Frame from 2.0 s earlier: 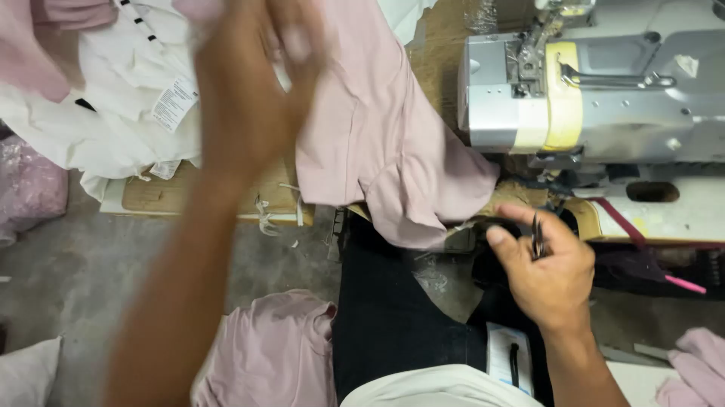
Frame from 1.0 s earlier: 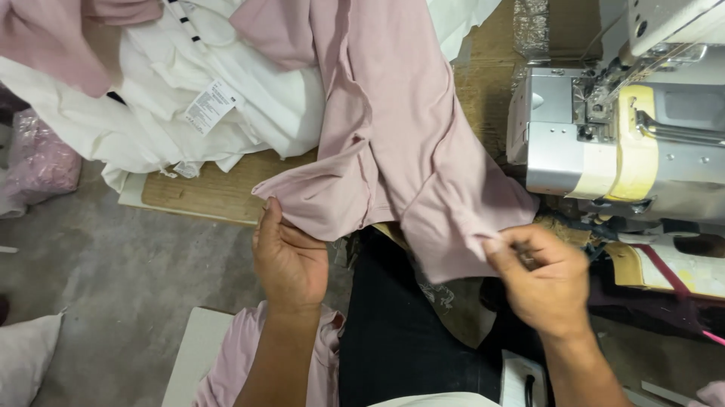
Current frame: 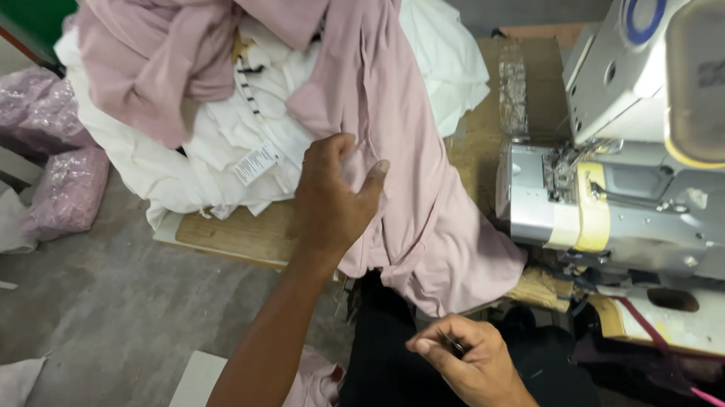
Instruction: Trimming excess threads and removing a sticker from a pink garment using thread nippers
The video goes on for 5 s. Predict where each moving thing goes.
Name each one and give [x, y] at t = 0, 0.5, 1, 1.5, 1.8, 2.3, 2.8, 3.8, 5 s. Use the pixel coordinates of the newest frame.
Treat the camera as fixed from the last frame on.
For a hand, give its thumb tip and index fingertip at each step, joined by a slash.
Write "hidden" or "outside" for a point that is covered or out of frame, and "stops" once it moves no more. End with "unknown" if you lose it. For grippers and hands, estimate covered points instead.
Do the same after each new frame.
pink garment: [408, 187] [408, 170] [340, 273] outside [416, 400] [426, 406] [420, 389] [385, 379] [425, 379]
thread nippers: [451, 343] [506, 329] [492, 306] [442, 377] [533, 390] outside outside outside outside
small yellow sticker: hidden hidden hidden hidden hidden [419, 357] [407, 394] [452, 371] [493, 375]
left hand: [383, 166]/[352, 144] [358, 82]/[353, 84] [154, 188]/[158, 168] [349, 376]/[370, 392] [408, 402]/[398, 380] [419, 368]/[397, 327] [415, 370]/[415, 370] [443, 386]/[440, 378] [404, 360]/[397, 369]
right hand: [420, 344]/[418, 347] [473, 322]/[469, 325] [434, 321]/[471, 255] outside/[393, 332] [495, 394]/[500, 399] outside outside/[440, 394] outside/[485, 386] outside

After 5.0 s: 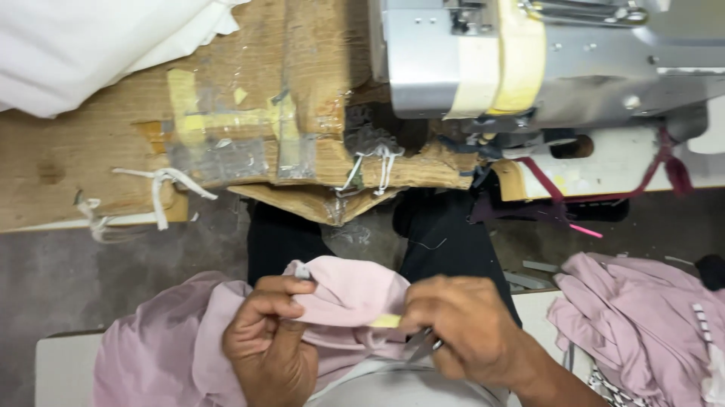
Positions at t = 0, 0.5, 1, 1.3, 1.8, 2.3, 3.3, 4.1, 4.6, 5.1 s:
pink garment: [323, 305] [302, 301] [291, 310] [289, 307] [275, 319] [276, 330] [279, 301] [262, 307] [263, 302] [264, 298]
thread nippers: [424, 343] [618, 183] [475, 249] [369, 299] [372, 289] [386, 279] [410, 246] [364, 309] stops
small yellow sticker: [386, 322] [565, 180] [564, 182] [564, 182] hidden hidden hidden hidden hidden hidden
left hand: [290, 300]/[282, 314] [248, 301]/[239, 321] [268, 318]/[261, 336] [289, 339]/[285, 355] [235, 340]/[223, 356] [233, 347]/[234, 342] [339, 314]/[343, 318] [329, 310]/[342, 313] [328, 308]/[341, 312] [327, 303]/[335, 320]
right hand: [443, 320]/[418, 316] [577, 178]/[587, 188] unknown

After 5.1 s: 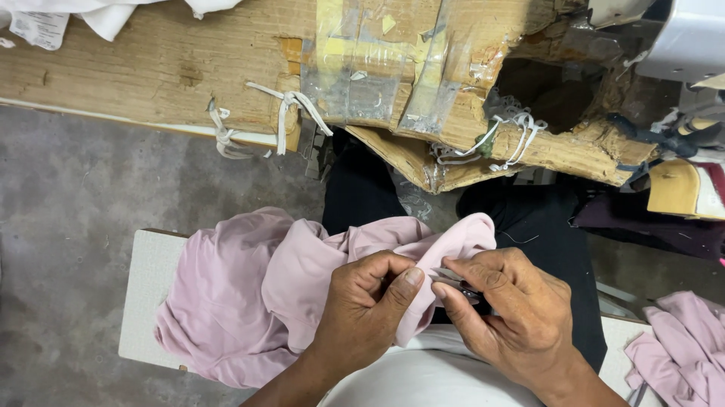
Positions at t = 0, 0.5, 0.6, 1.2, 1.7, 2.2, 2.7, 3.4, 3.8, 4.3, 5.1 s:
thread nippers: [462, 288] [459, 284] [459, 284] [459, 287] [452, 282] [460, 292] [459, 293] [454, 292] [454, 292] [463, 317] [457, 294]
right hand: [437, 284]/[453, 260] [435, 281]/[450, 260] [435, 281]/[450, 260] [433, 286]/[448, 261] [440, 286]/[445, 266] [434, 290]/[448, 267] [434, 289]/[445, 268] [435, 292]/[447, 272] [434, 290]/[446, 268] [436, 314]/[451, 289] [434, 291]/[445, 272]

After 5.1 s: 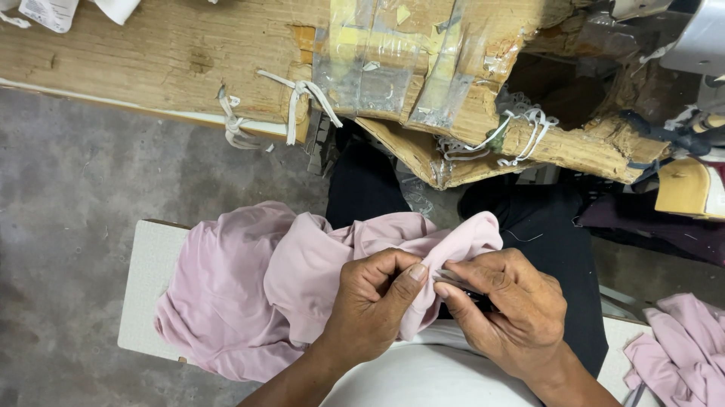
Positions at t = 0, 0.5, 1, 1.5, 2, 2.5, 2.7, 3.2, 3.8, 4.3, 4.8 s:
pink garment: [357, 249] [357, 248] [359, 248] [388, 305] [411, 272] [362, 239] [359, 239] [358, 239] [359, 249] [365, 245] [366, 246]
thread nippers: [464, 289] [467, 291] [459, 290] [498, 284] [486, 286] [474, 289] [467, 288] [462, 288] [513, 270] [466, 301] [479, 273]
left hand: [425, 269]/[429, 288] [423, 268]/[428, 288] [428, 269]/[431, 286] [421, 276]/[428, 270] [421, 250]/[422, 209] [435, 298]/[452, 233] [434, 300]/[454, 235] [432, 301]/[454, 236] [423, 316]/[439, 235] [432, 308]/[444, 228] [427, 312]/[443, 232]
right hand: [440, 286]/[452, 267] [441, 287]/[453, 267] [438, 296]/[449, 276] [470, 281]/[459, 267] [454, 316]/[438, 304] [464, 296]/[469, 266] [456, 293]/[464, 268] [450, 293]/[460, 269] [485, 274]/[498, 244] [445, 302]/[451, 279] [457, 279]/[470, 259]

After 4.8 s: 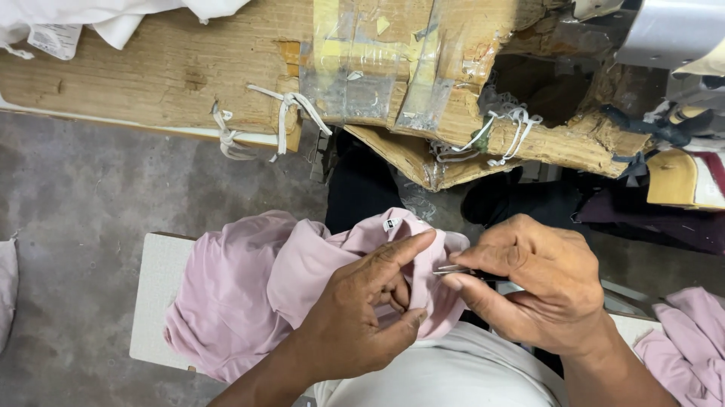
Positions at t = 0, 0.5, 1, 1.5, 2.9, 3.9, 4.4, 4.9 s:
thread nippers: [464, 271] [481, 276] [464, 292] [458, 292] [496, 308] [523, 273] [508, 281] [481, 294]
left hand: [419, 311]/[431, 233] [418, 309]/[421, 223] [426, 309]/[426, 221] [426, 308]/[427, 223] [428, 310]/[427, 225] stops
right hand: [444, 277]/[455, 258] [457, 278]/[469, 260] [443, 293]/[453, 276] [437, 294]/[447, 277] [443, 324]/[456, 280] [488, 260]/[488, 269] [469, 275]/[472, 256] [476, 277]/[457, 270]

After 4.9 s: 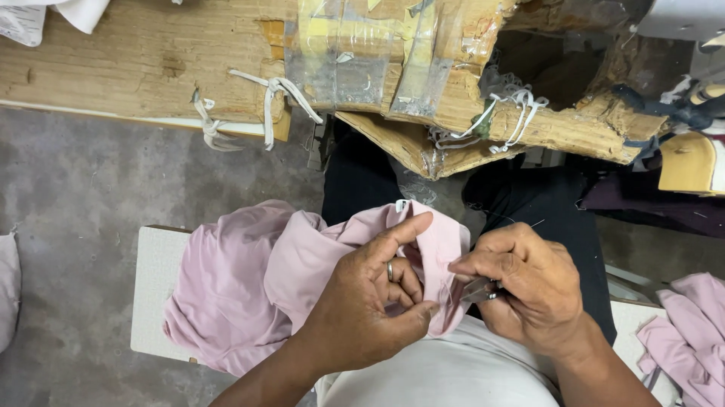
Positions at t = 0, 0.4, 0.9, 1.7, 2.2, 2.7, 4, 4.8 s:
thread nippers: [481, 291] [526, 260] [462, 291] [462, 290] [460, 293] [516, 336] [510, 307] [486, 295]
left hand: [431, 310]/[432, 217] [426, 312]/[429, 218] [433, 315]/[437, 218] [429, 314]/[435, 217] [431, 317]/[438, 222] [419, 301]/[425, 222] [438, 322]/[442, 228] [438, 303]/[440, 233]
right hand: [477, 273]/[457, 266] [502, 257]/[503, 235] [447, 296]/[456, 272] [445, 295]/[456, 273] [441, 300]/[451, 273] [481, 360]/[482, 343] [464, 304]/[468, 307] [462, 312]/[460, 265]

